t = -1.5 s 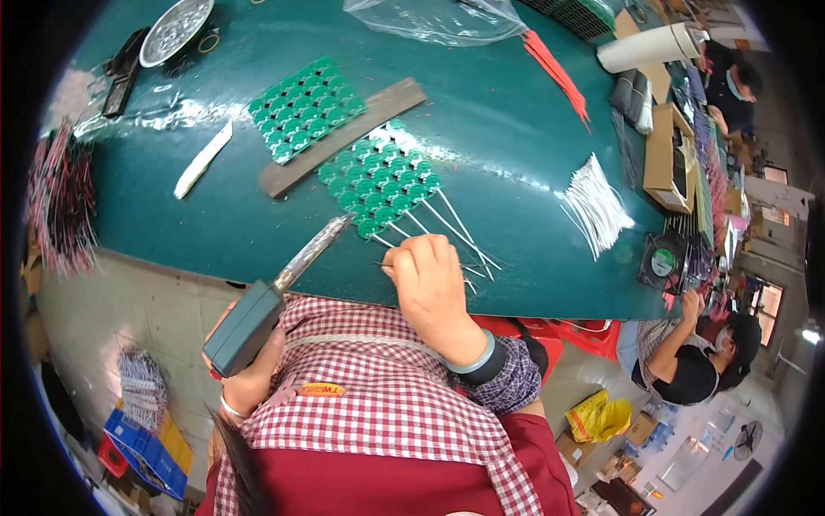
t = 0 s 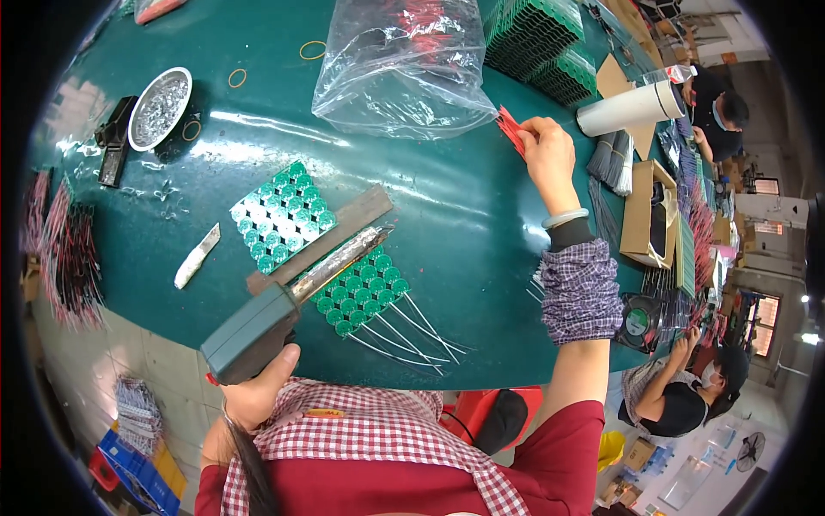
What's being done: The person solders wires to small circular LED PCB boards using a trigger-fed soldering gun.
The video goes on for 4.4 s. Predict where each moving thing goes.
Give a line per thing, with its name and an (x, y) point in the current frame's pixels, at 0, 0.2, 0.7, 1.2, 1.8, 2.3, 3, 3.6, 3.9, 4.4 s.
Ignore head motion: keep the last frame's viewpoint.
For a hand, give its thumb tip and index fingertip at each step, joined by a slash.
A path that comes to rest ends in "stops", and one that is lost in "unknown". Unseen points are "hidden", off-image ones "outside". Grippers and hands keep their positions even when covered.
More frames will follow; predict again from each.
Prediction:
trigger-fed soldering gun: (271, 320) (271, 316) (268, 306) (273, 311) (309, 358) (313, 361) (299, 364) (301, 369) (305, 369) (295, 372)
small bunch of red wires: (514, 134) (517, 137) (541, 189) (440, 288) (416, 316) (414, 316) (414, 315) (404, 323) stops
left hand: (287, 352)/(272, 321) (286, 346)/(273, 316) (284, 347)/(270, 306) (292, 359)/(282, 315) (312, 381)/(306, 363) (314, 384)/(305, 370) (308, 385)/(299, 365) (305, 386)/(296, 371) (308, 386)/(299, 373) (302, 389)/(297, 370)
right hand: (521, 132)/(523, 130) (525, 129)/(526, 126) (511, 189)/(511, 191) (441, 283)/(434, 275) (414, 314)/(410, 303) (413, 314)/(410, 304) (416, 310)/(410, 302) (400, 319)/(400, 311) stops

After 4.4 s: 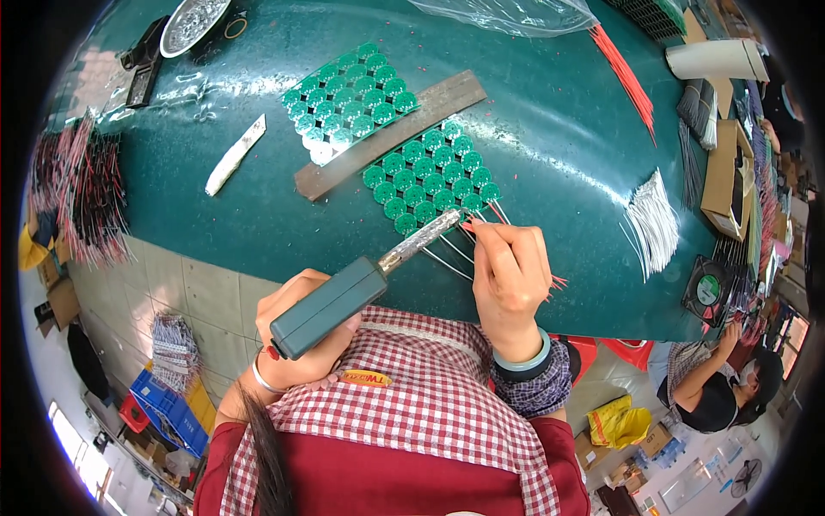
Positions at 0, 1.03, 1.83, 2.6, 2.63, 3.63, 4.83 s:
trigger-fed soldering gun: (347, 294) (343, 305) (330, 308) (333, 316) (333, 316) (318, 318) (311, 328)
small bunch of red wires: (483, 239) (465, 250) (466, 252) (448, 262) (448, 262) (439, 269) (433, 268)
left hand: (353, 317)/(350, 291) (347, 323)/(337, 307) (340, 326)/(333, 309) (334, 335)/(329, 315) (334, 336)/(329, 315) (331, 334)/(322, 315) (324, 342)/(315, 328)
right hand: (485, 234)/(480, 224) (467, 244)/(464, 233) (466, 243)/(468, 233) (449, 251)/(448, 242) (448, 251)/(448, 242) (446, 264)/(440, 251) (437, 260)/(433, 249)

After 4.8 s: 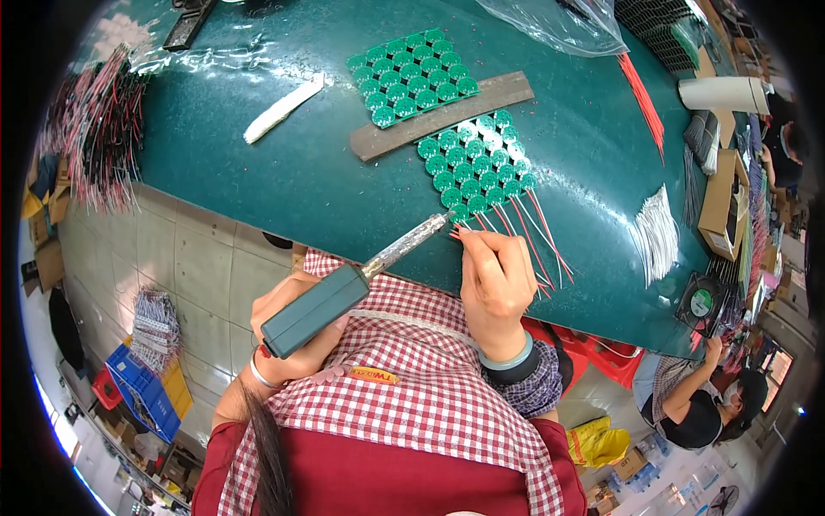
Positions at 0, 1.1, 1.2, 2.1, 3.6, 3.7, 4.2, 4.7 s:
trigger-fed soldering gun: (331, 299) (319, 229) (319, 225) (328, 217) (354, 226) (356, 225) (405, 237) (409, 244)
small bunch of red wires: (470, 245) (640, 114) stops
clear plastic bag: (561, 23) (561, 23) outside (559, 17) stops
bundle of red-black connector leads: hidden outside outside (545, 17) (584, 101) stops
red-black connector lead: hidden hidden hidden hidden (539, 178) (545, 183) (526, 195) (521, 196)
left hand: (342, 316)/(337, 299) (337, 261)/(329, 232) (334, 251)/(322, 221) (348, 251)/(335, 217) (371, 270)/(363, 228) (375, 269)/(366, 229) (402, 266)/(399, 239) (404, 270)/(401, 247)
right hand: (466, 243)/(468, 230) (568, 56)/(561, 33) (551, 25)/outside (559, 49)/(566, 34) (540, 182)/(550, 172) (545, 189)/(556, 181) (533, 205)/(535, 188) (531, 211)/(532, 190)

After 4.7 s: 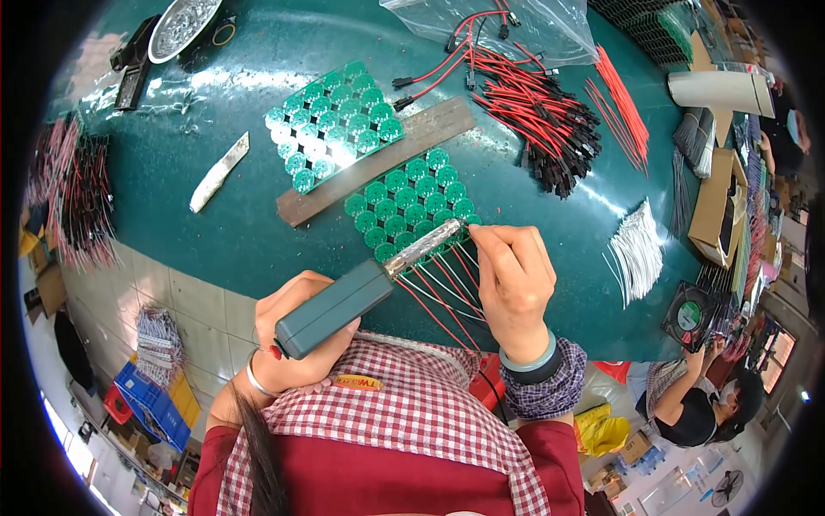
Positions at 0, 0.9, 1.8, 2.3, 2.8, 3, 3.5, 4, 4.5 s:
trigger-fed soldering gun: (352, 295) (345, 301) (342, 300) (350, 296) (332, 298) (328, 291) (321, 281) (319, 277) (312, 283)
red-black connector lead: hidden hidden hidden hidden hidden hidden (526, 146) (531, 218) (481, 240)
left hand: (351, 320)/(343, 301) (346, 322)/(338, 301) (344, 325)/(336, 309) (348, 322)/(339, 308) (340, 325)/(333, 304) (341, 327)/(333, 297) (336, 317)/(329, 291) (334, 313)/(327, 292) (329, 321)/(321, 294)

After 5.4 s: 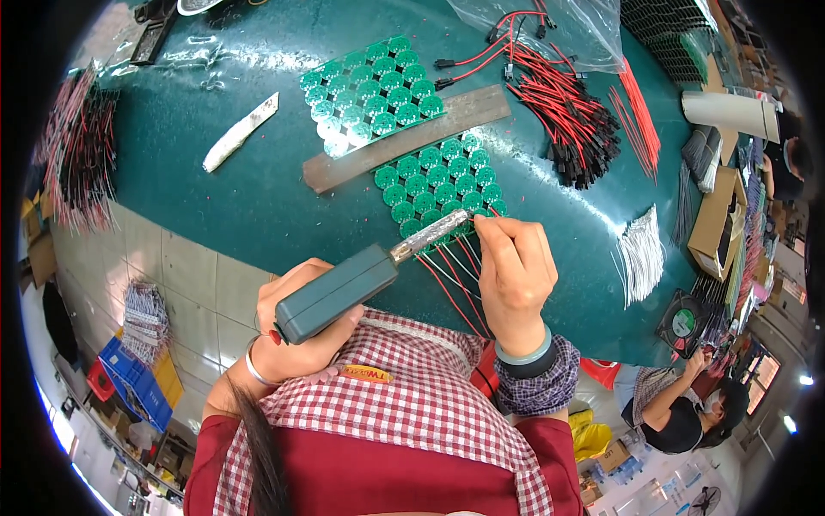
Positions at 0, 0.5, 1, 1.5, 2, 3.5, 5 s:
trigger-fed soldering gun: (356, 281) (349, 286) (351, 284) (358, 286) (345, 289) (327, 277) (337, 294)
red-black connector lead: hidden hidden hidden hidden hidden (564, 223) (462, 223)
left hand: (354, 309)/(346, 289) (350, 309)/(344, 292) (352, 309)/(346, 290) (353, 311)/(347, 294) (350, 311)/(343, 294) (337, 307)/(331, 284) (340, 315)/(333, 302)

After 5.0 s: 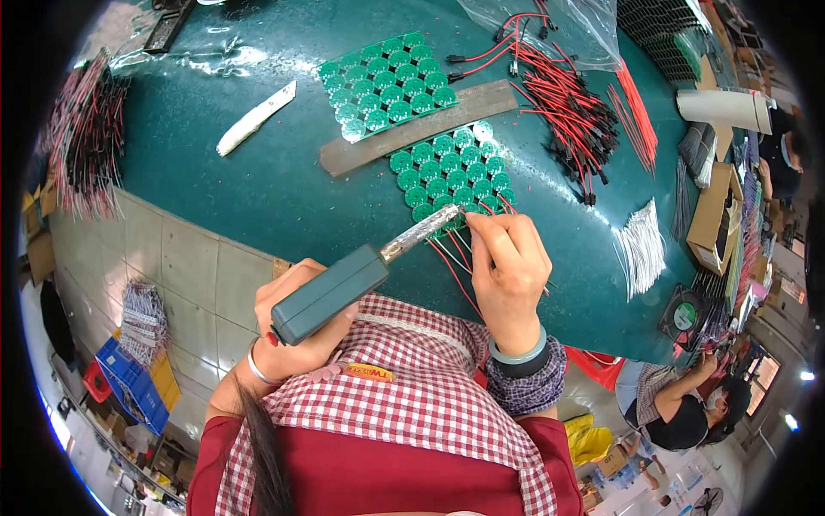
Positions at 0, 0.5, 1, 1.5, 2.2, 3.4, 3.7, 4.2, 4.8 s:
trigger-fed soldering gun: (348, 281) (348, 281) (352, 282) (342, 284) (350, 279) (330, 275) (334, 274) (329, 274) (333, 282)
red-black connector lead: (469, 217) (471, 221) (469, 218) (469, 218) (468, 217) (482, 231) stops
red-black connector lead: hidden hidden hidden hidden hidden (573, 209) (569, 213) (493, 215) (451, 222)
left hand: (350, 303)/(344, 289) (348, 303)/(347, 284) (351, 305)/(344, 290) (345, 307)/(342, 288) (349, 305)/(346, 286) (341, 305)/(337, 280) (343, 303)/(340, 277) (340, 306)/(334, 281) (336, 313)/(332, 288)
right hand: (477, 232)/(476, 217) (479, 230)/(479, 216) (476, 230)/(477, 216) (477, 227)/(478, 217) (476, 225)/(478, 216) (586, 233)/(595, 228) (559, 213)/(572, 207) (508, 225)/(506, 214) (461, 235)/(458, 222)

